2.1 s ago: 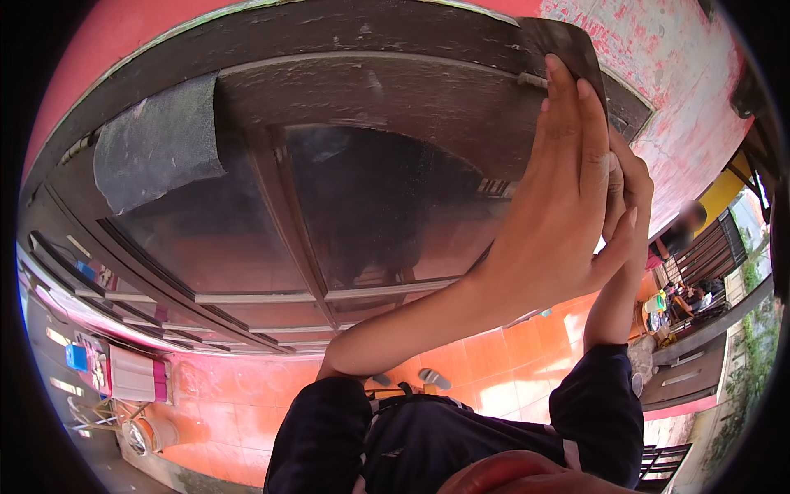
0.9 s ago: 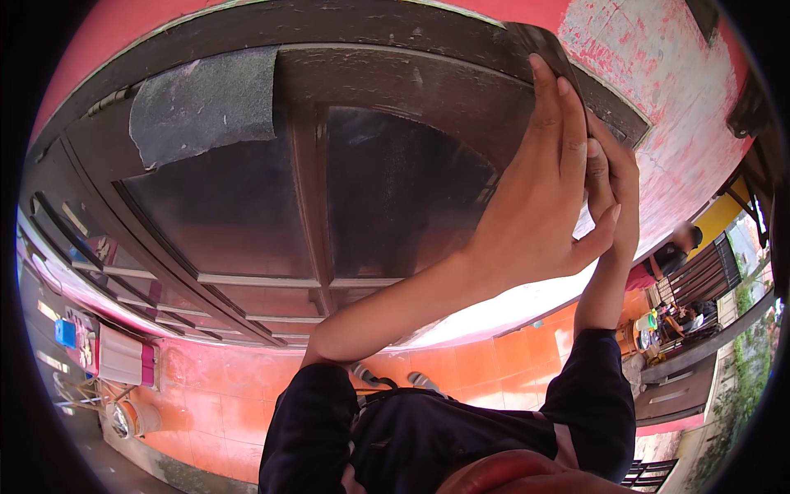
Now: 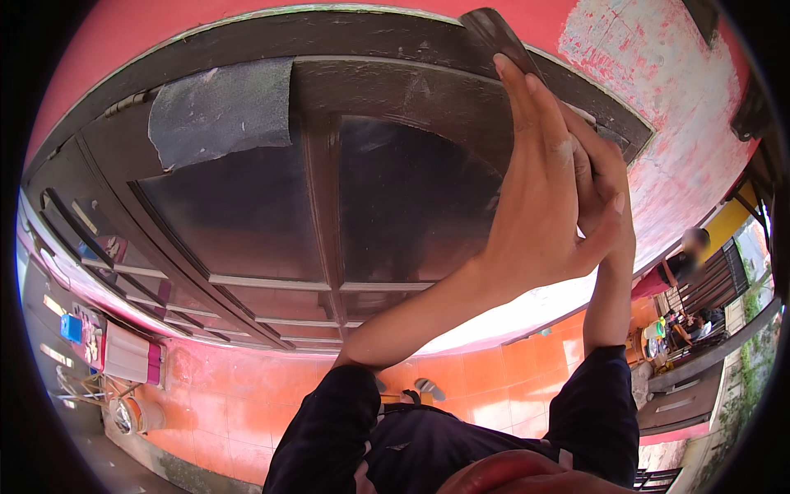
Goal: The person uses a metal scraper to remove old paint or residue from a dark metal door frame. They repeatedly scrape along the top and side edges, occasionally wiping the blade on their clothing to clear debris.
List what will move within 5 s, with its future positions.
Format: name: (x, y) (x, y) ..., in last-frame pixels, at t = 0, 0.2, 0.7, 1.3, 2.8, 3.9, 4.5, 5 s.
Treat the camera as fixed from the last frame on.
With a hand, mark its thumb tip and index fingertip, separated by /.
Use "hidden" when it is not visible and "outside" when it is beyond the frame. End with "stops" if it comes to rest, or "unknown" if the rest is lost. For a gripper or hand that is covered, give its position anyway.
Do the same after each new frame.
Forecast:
metal scraper with wooden handle: (516, 52) (456, 44) (551, 72) (513, 54) (383, 32) (255, 44) (204, 46) (203, 26)
left hand: (612, 204)/(529, 80) (575, 182)/(466, 75) (576, 221)/(528, 83) (574, 209)/(489, 67) (521, 180)/(360, 58) (351, 104)/(235, 43) (273, 120)/(198, 68) (281, 94)/(245, 46)
right hand: (558, 141)/(539, 92) (506, 121)/(481, 71) (574, 149)/(560, 111) (542, 112)/(523, 76) (437, 84)/(421, 44) (329, 89)/(293, 44) (282, 77)/(262, 42) (255, 49)/(252, 21)

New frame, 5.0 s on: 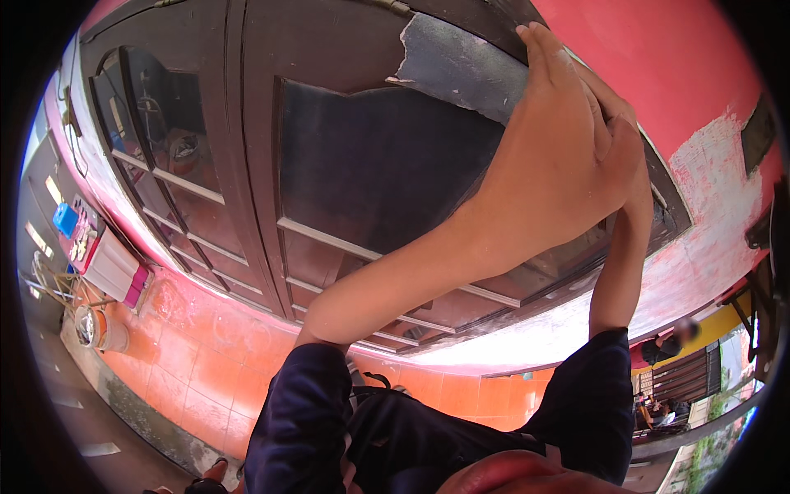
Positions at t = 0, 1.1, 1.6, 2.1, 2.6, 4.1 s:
metal scraper with wooden handle: (536, 20) (545, 38) (536, 29) outside (497, 34) (480, 19)
left hand: (623, 140)/(549, 59) (584, 124)/(511, 17) (593, 120)/(515, 18) (489, 29)/outside (431, 29)/outside (423, 10)/outside
right hand: (574, 77)/(552, 43) (564, 62)/(546, 48) (549, 60)/(526, 23) (476, 40)/outside (540, 77)/(527, 42) (537, 63)/(524, 30)

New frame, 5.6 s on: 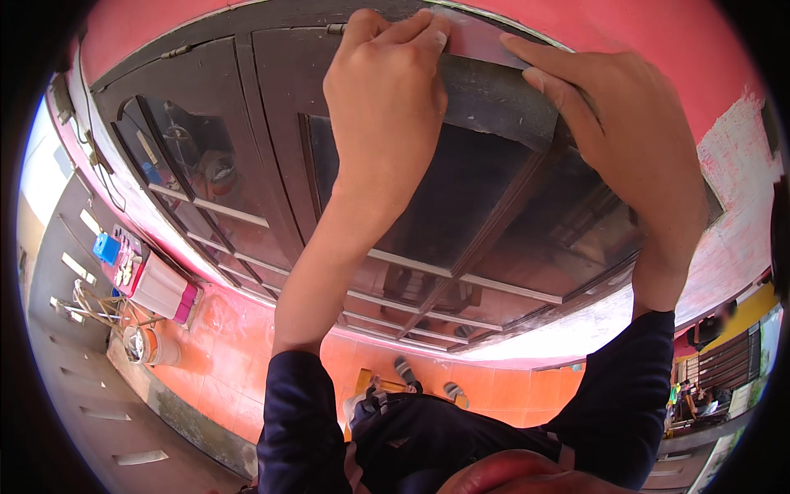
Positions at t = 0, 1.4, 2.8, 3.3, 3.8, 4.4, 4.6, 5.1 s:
metal scraper with wooden handle: (486, 44) (479, 41) (547, 314) (521, 330) (519, 324) (578, 298) (620, 283) (702, 243)
left hand: (416, 58)/(440, 21) (394, 53)/(429, 16) (544, 305)/(573, 273) (503, 362)/(503, 362) (501, 360)/(501, 347) (545, 340)/(549, 315) (586, 337)/(587, 299) (686, 284)/(679, 250)
right hand: (542, 71)/(510, 31) (516, 62)/(479, 29) (533, 315)/(531, 294) (530, 327)/(523, 325) (521, 325)/(518, 317) (585, 299)/(577, 291) (633, 286)/(620, 274) (716, 241)/(705, 232)

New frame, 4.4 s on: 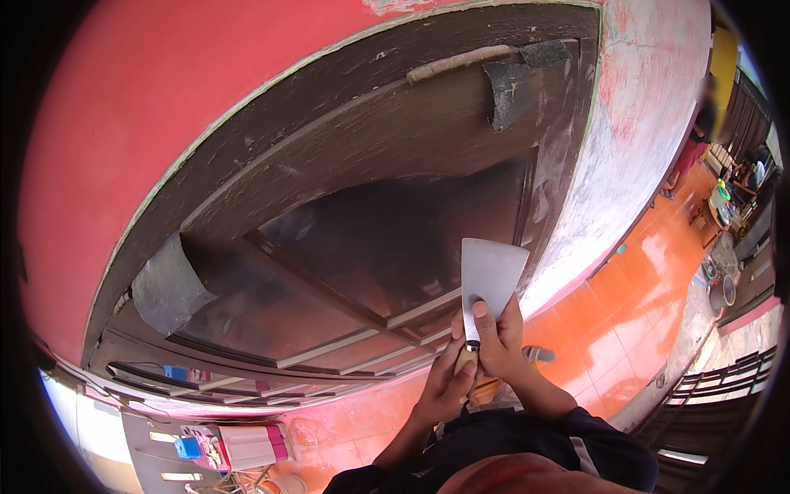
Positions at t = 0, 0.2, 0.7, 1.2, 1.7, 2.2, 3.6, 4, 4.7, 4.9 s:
metal scraper with wooden handle: (484, 294) (507, 258) (595, 98) (585, 93) (593, 95) (590, 93) (552, 131) (511, 133) (534, 128) (574, 107)
left hand: (471, 363)/(471, 324) (500, 352)/(486, 296) (611, 193)/(569, 137) (610, 169)/(556, 124) (632, 154)/(568, 120) (622, 148)/(571, 118) (587, 202)/(549, 149) (539, 212)/(510, 152) (563, 210)/(534, 148) (598, 182)/(556, 119)
right hand: (478, 304)/(469, 294) (510, 269)/(489, 257) (615, 72)/(586, 75) (594, 63)/(569, 58) (594, 76)/(580, 71) (584, 83)/(566, 79) (552, 72)/(531, 74) (514, 81)/(493, 86) (539, 77)/(516, 80) (577, 72)/(558, 67)

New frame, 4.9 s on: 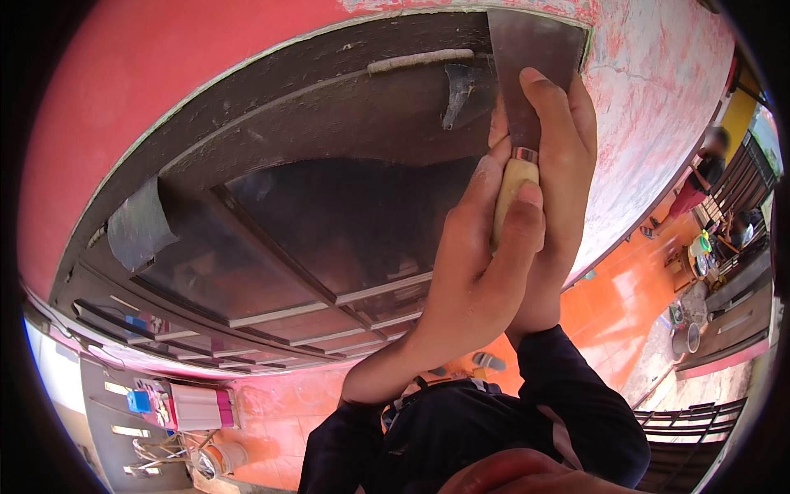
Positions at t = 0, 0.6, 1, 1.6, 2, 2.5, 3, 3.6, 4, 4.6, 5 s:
metal scraper with wooden handle: (523, 114) (499, 118) (494, 120) (485, 120) (440, 124) (421, 131) (414, 131) (407, 133) (364, 144) (364, 143) (315, 155)
left hand: (529, 186)/(509, 124) (491, 195)/(473, 137) (484, 200)/(478, 151) (471, 195)/(455, 140) (437, 203)/(439, 157) (417, 219)/(418, 164) (406, 221)/(414, 171) (399, 219)/(412, 167) (364, 228)/(376, 174) (360, 234)/(380, 179) (321, 250)/(341, 191)
right hand: (534, 81)/(517, 75) (506, 78)/(491, 69) (496, 83)/(486, 74) (492, 75)/(481, 81) (446, 82)/(440, 86) (425, 84)/(421, 89) (412, 85)/(416, 88) (398, 88)/(403, 92) (358, 105)/(364, 99) (352, 101)/(361, 105) (303, 127)/(313, 122)

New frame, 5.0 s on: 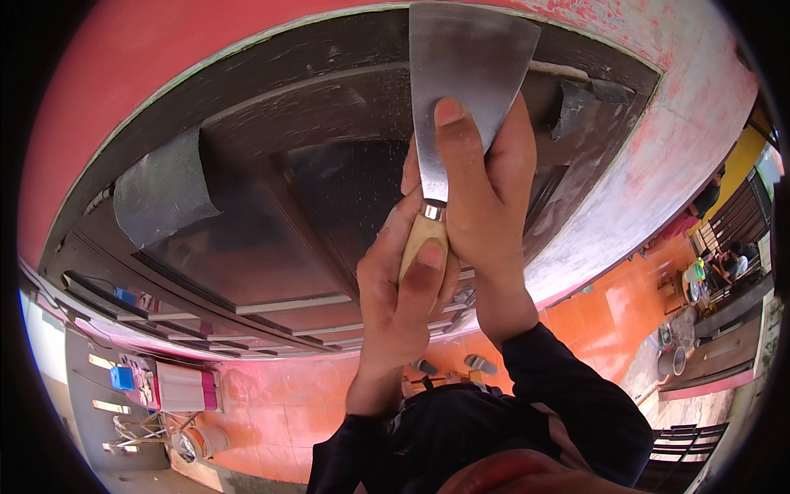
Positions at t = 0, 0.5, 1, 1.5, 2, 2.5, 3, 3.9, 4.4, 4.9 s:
metal scraper with wooden handle: (438, 138) (412, 142) (391, 141) (390, 136) (415, 134) (395, 134) (374, 143) (329, 151) (293, 172) (288, 170)
left hand: (431, 247)/(438, 183) (400, 242)/(399, 175) (385, 240)/(400, 182) (381, 228)/(388, 176) (394, 227)/(406, 174) (376, 225)/(392, 171) (359, 233)/(378, 176) (313, 246)/(345, 181) (281, 262)/(314, 195) (288, 259)/(308, 197)
right hand: (450, 104)/(443, 101) (416, 108)/(415, 95) (397, 114)/(398, 85) (392, 111)/(402, 83) (414, 111)/(425, 87) (390, 105)/(397, 98) (366, 108)/(373, 104) (312, 123)/(322, 112) (275, 144)/(292, 122) (272, 139)/(289, 127)

